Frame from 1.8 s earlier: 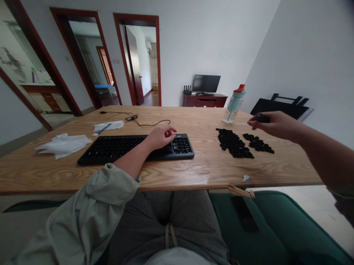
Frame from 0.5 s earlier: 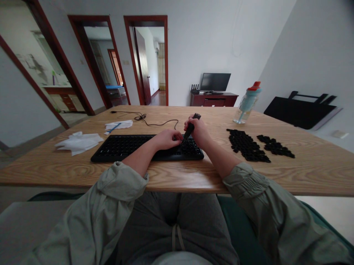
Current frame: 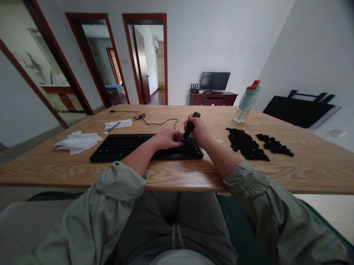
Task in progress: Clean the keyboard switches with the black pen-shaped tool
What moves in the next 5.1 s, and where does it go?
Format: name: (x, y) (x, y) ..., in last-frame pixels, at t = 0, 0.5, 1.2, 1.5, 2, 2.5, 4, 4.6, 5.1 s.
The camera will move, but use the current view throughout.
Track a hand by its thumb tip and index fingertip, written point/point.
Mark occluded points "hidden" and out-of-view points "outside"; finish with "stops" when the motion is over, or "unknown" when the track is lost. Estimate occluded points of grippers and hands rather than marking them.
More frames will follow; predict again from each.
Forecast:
right hand: (189, 118)/(190, 122) (191, 126)/(191, 124) (181, 136)/(186, 142) (181, 136)/(186, 142) (181, 134)/(186, 140) (182, 133)/(189, 139) (179, 128)/(182, 136) (174, 131)/(177, 134) (176, 119)/(178, 126)

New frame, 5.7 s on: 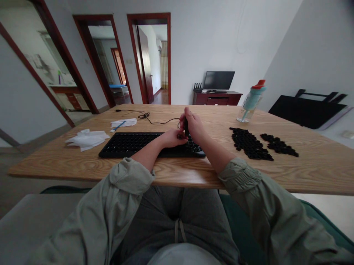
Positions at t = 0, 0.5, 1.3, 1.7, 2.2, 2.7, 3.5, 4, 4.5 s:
black pen-shaped tool: (186, 125) (189, 125) (193, 117) (197, 113) (202, 116) (203, 115) (204, 115) (205, 116) (208, 114)
left hand: (188, 142)/(185, 142) (188, 144)/(183, 144) (187, 145)/(187, 143) (188, 139)/(187, 139) (189, 139)/(189, 134) (190, 138)/(186, 134) (192, 137)/(188, 132) stops
right hand: (188, 107)/(182, 120) (192, 111)/(184, 125) (195, 113)/(188, 126) (204, 106)/(193, 118) (212, 108)/(199, 118) (213, 107)/(199, 118) (214, 108)/(201, 117) (202, 107)/(201, 118) (202, 108)/(203, 117)

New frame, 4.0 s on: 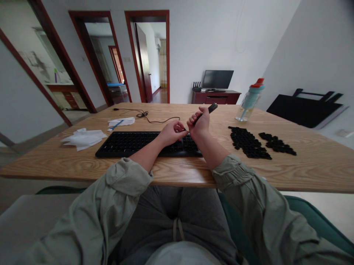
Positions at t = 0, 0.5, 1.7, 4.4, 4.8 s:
black pen-shaped tool: (204, 115) (207, 112) (206, 108) (300, 148) (291, 150)
small black keycap: (185, 130) (187, 131) hidden (295, 157) (283, 155)
left hand: (190, 134)/(183, 130) (190, 135)/(185, 129) (185, 128)/(179, 123) (183, 128)/(180, 129) (182, 129)/(180, 130)
right hand: (201, 106)/(200, 116) (200, 107)/(201, 116) (204, 99)/(200, 107) (297, 158)/(308, 150) (289, 163)/(297, 155)

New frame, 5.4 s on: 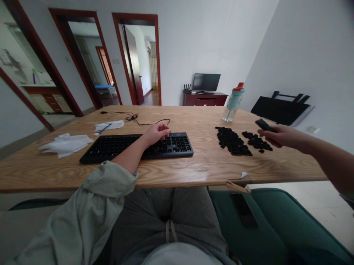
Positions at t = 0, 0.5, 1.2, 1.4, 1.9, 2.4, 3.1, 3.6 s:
black pen-shaped tool: (236, 131) (195, 111) (183, 126) (183, 126) (185, 131) (186, 131) (180, 127) (176, 126)
left hand: (171, 131)/(169, 132) (171, 132)/(169, 133) (173, 145)/(170, 144) (173, 148)/(173, 147) (171, 149)/(173, 150) (172, 149)/(171, 148) stops

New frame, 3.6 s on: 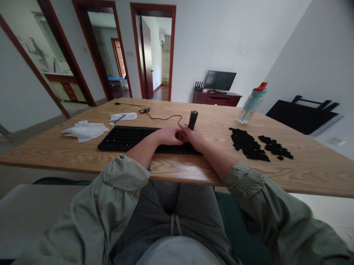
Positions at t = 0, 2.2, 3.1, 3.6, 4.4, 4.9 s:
black pen-shaped tool: (192, 122) hidden (211, 119) stops
small black keycap: hidden hidden (188, 134) (190, 133) (185, 124) (186, 124)
left hand: (182, 143)/(182, 142) (188, 141)/(189, 140) (190, 140)/(187, 136) (193, 139)/(192, 135) (189, 129)/(185, 125) (186, 126)/(186, 124)

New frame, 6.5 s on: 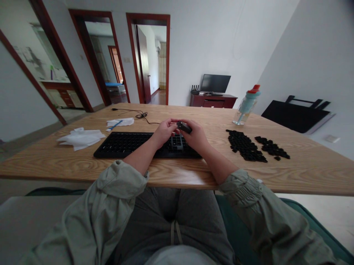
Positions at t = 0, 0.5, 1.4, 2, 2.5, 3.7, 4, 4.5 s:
black pen-shaped tool: (184, 127) (216, 119) (297, 159) (292, 158) (229, 136) (215, 139) (211, 115) (234, 113)
black wired keyboard: (149, 145) (149, 145) (149, 145) (149, 145) (150, 145) (183, 138) stops
left hand: (179, 125)/(180, 122) (175, 120)/(175, 118) (176, 126)/(176, 124) (142, 120)/(140, 119) (113, 139)/(113, 135) (152, 138)/(151, 133) (166, 125)/(163, 126) (203, 135)/(195, 129)
right hand: (181, 131)/(178, 123) (210, 123)/(210, 123) (292, 165)/(292, 164) (284, 162)/(285, 161) (222, 140)/(222, 141) (215, 145)/(213, 137) (202, 120)/(204, 123) (229, 104)/(219, 113)

